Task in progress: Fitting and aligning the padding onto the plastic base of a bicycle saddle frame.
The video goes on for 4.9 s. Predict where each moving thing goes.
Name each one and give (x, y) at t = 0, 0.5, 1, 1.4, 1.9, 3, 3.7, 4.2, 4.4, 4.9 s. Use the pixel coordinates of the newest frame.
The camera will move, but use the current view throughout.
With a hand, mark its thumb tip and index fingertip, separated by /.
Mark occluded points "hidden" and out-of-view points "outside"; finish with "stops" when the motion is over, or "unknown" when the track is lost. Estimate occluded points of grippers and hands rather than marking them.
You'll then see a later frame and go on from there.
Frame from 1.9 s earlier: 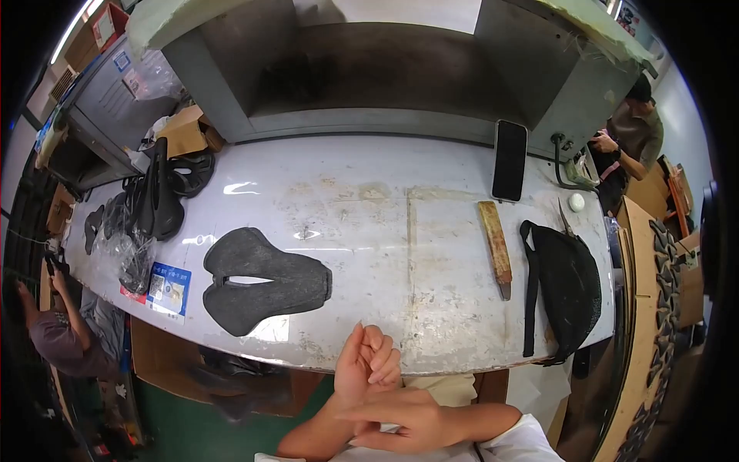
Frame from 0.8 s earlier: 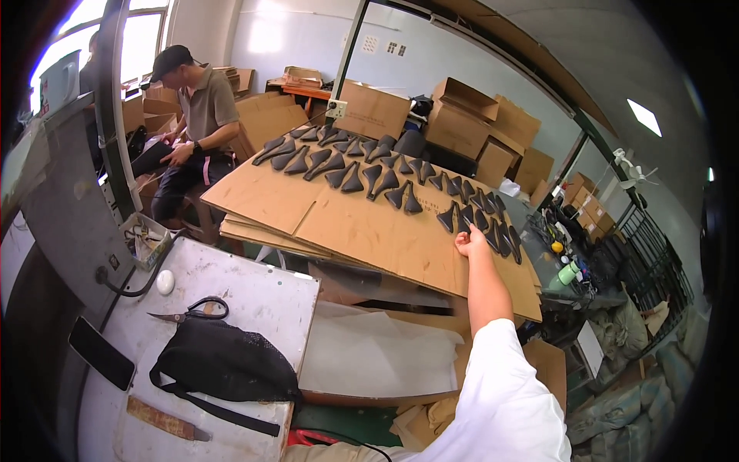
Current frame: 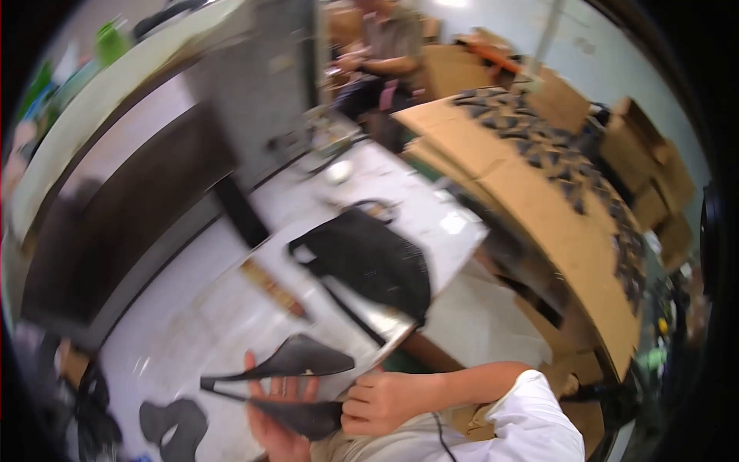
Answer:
glossy black slotted saddle padding: (289, 387) (199, 442) (205, 438) (172, 436) (245, 398) stops
matte black slotted saddle base: hidden hidden hidden hidden hidden hidden hidden outside (355, 453) (305, 435)
left hand: (248, 388)/(253, 358) (200, 451)/(187, 415) (201, 449)/(197, 413) outside/(169, 432) (263, 432)/(236, 417) (195, 425)/(192, 426) unknown
right hand: (353, 419)/(362, 412) (271, 433)/(263, 424) (263, 430)/(259, 421) (345, 402)/(347, 397) (415, 376)/(408, 365) (228, 443)/(220, 439) (231, 437)/(215, 428) outside/(315, 460) (367, 453)/(366, 431) (381, 419)/(387, 406)

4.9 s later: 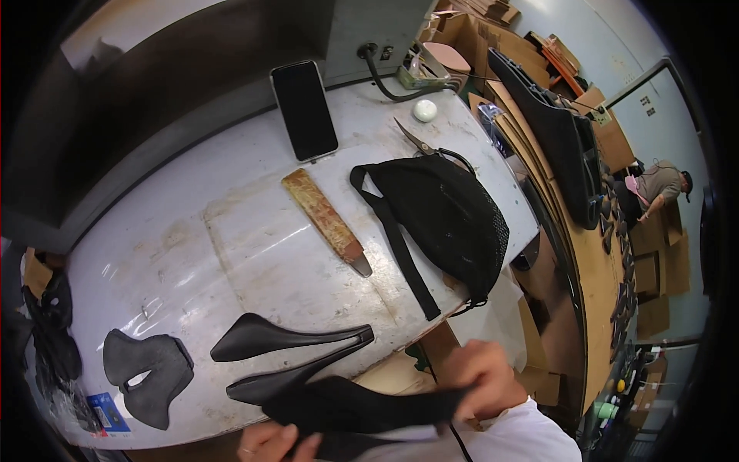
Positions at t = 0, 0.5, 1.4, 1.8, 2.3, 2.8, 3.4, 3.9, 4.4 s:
glossy black slotted saddle padding: (283, 355) hidden hidden hidden hidden (318, 351) (372, 381) (433, 361) (433, 361)
matte black slotted saddle base: (352, 416) (300, 368) (285, 367) (286, 353) (323, 388) (234, 382) (349, 433) (352, 411) (363, 420)
left hand: (309, 437)/(288, 420) (264, 408)/(231, 374) (260, 398)/(224, 360) (265, 393)/(202, 372) (236, 445)/(222, 421) (344, 446)/(357, 439) (262, 427)/(256, 411) (299, 419)/(303, 406) (311, 422)/(317, 411)
right hand: (450, 408)/(454, 392) (389, 341)/(399, 342) (371, 340)/(385, 338) (368, 339)/(375, 324) (357, 327)/(280, 371) (316, 392)/(307, 372) (384, 427)/(381, 410) (340, 373)/(329, 363) (342, 408)/(336, 399)

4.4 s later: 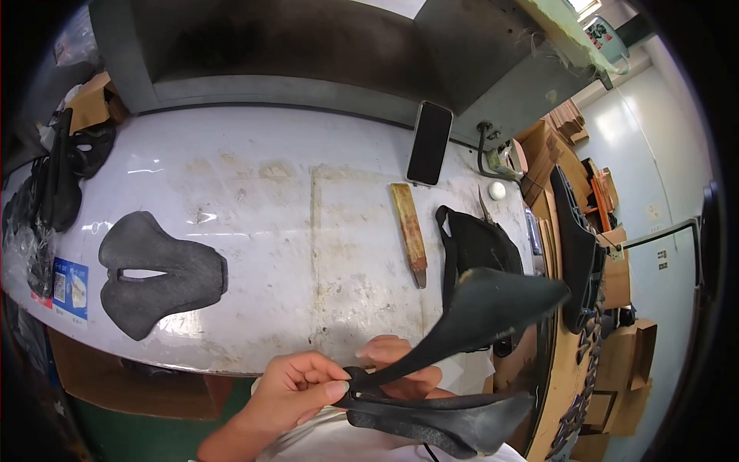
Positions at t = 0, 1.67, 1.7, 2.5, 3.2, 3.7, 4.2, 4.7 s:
glossy black slotted saddle padding: (453, 364) (433, 326) (431, 329) (434, 329) (374, 348) (378, 347) (365, 384) (362, 400)
matte black slotted saddle base: (387, 396) (435, 332) (429, 340) (428, 339) (377, 332) (391, 336) (375, 399) (363, 418)
left hand: (337, 387)/(344, 379) (344, 401)/(360, 371) (343, 401)/(358, 371) (341, 403)/(353, 375) (342, 338)/(315, 290) (345, 357)/(302, 306) (333, 385)/(324, 329) (335, 413)/(331, 349)
right hand: (364, 384)/(375, 370) (365, 397)/(361, 380) (365, 396)/(360, 377) (368, 378)/(377, 352) (309, 393)/(296, 365) (349, 400)/(334, 364) (368, 371)/(380, 358) (378, 389)/(384, 381)

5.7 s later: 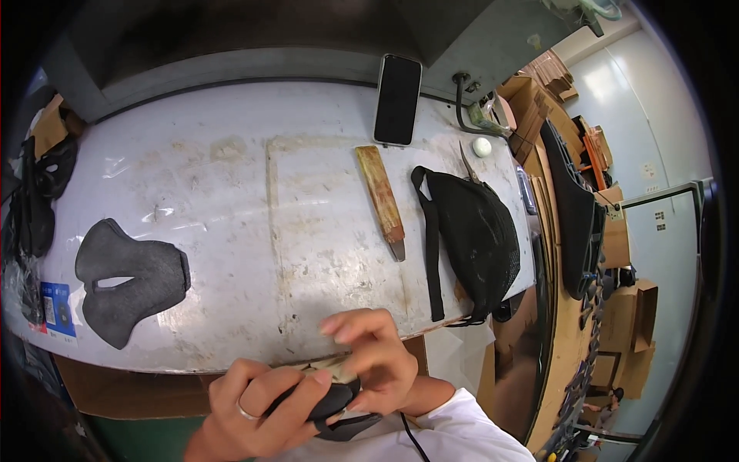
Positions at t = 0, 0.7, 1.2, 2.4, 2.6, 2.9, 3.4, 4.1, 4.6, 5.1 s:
glossy black slotted saddle padding: (323, 404) (329, 333) (385, 304) (323, 408) (344, 398) (324, 410) (337, 407) (342, 392) (351, 393) (350, 368)
matte black slotted saddle base: hidden (307, 290) (194, 360) hidden hidden hidden hidden (328, 419) (343, 411) (340, 362)
left hand: (331, 409)/(325, 376) (298, 380)/(207, 300) (152, 389)/(193, 371) (316, 403)/(330, 356) (313, 413)/(331, 371) (313, 408)/(330, 369) (323, 403)/(331, 361) (311, 396)/(317, 356) (322, 403)/(331, 368) (312, 403)/(306, 351)
right hand: (340, 415)/(339, 388) (357, 363)/(350, 356) (384, 327)/(360, 330) (355, 370)/(323, 363) (360, 374)/(337, 380) (341, 369)/(333, 361) (334, 376)/(342, 358) (325, 399)/(309, 370) (343, 377)/(322, 370) (338, 401)/(294, 370)

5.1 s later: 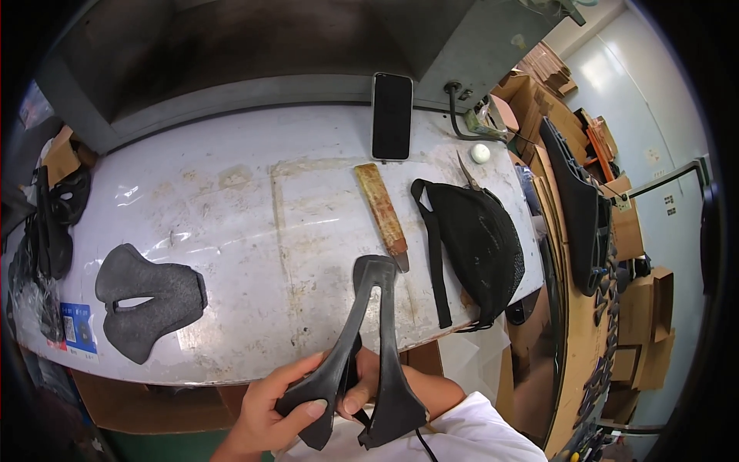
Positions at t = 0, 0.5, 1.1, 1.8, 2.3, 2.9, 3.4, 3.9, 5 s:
glossy black slotted saddle padding: (358, 375) (365, 380) (338, 353) (351, 357) (288, 315) (267, 311) (261, 311) hidden hidden
matte black slotted saddle base: (349, 370) (356, 392) (333, 348) (343, 335) (288, 318) (264, 309) (265, 311) (311, 330) (245, 387)
left hand: (323, 409)/(316, 360) (327, 411)/(330, 370) (308, 382)/(270, 324) (324, 386)/(303, 339) (276, 356)/(221, 313) (263, 353)/(211, 315) (259, 359)/(212, 317) (300, 398)/(250, 346) (305, 390)/(278, 327)
right hand: (346, 406)/(306, 379) (366, 359)/(316, 394) (337, 410)/(308, 378) (335, 364)/(326, 315) (329, 375)/(350, 409) (338, 390)/(332, 396) (355, 407)/(320, 349) (376, 387)/(386, 374) (303, 354)/(306, 357)

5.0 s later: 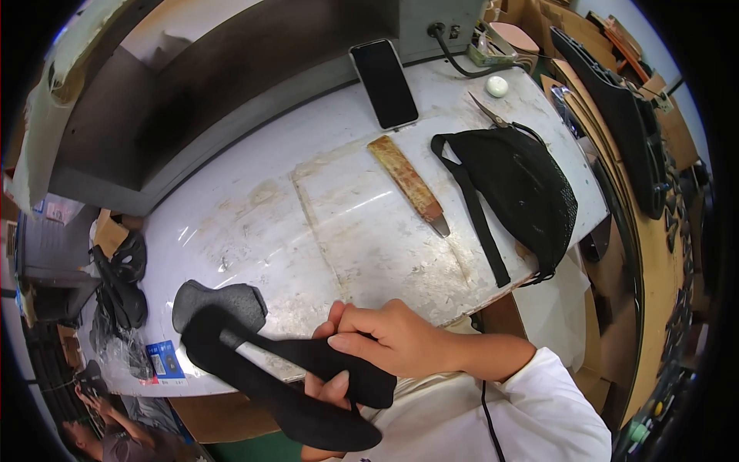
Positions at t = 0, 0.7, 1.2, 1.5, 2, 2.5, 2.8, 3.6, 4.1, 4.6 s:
matte black slotted saddle base: (294, 379) (303, 375) (343, 374) (348, 375) (303, 384) (299, 384) (303, 381) (288, 349) (278, 325) (323, 384)
left hand: (351, 375)/(325, 319) (364, 395)/(358, 350) (380, 416)/(388, 379) (364, 430)/(389, 413) (265, 352)/(303, 314) (254, 352)/(317, 326) (260, 343)/(316, 321) (411, 264)/(444, 235) (415, 284)/(446, 246) (274, 353)/(319, 313)
right hand: (340, 342)/(348, 343) (344, 350)/(355, 368) (352, 353)/(364, 363) (359, 361)/(360, 375) (348, 362)/(366, 366) (346, 355)/(365, 368) (345, 348)/(362, 358) (325, 355)/(341, 352) (336, 353)/(337, 360) (344, 331)/(355, 325)

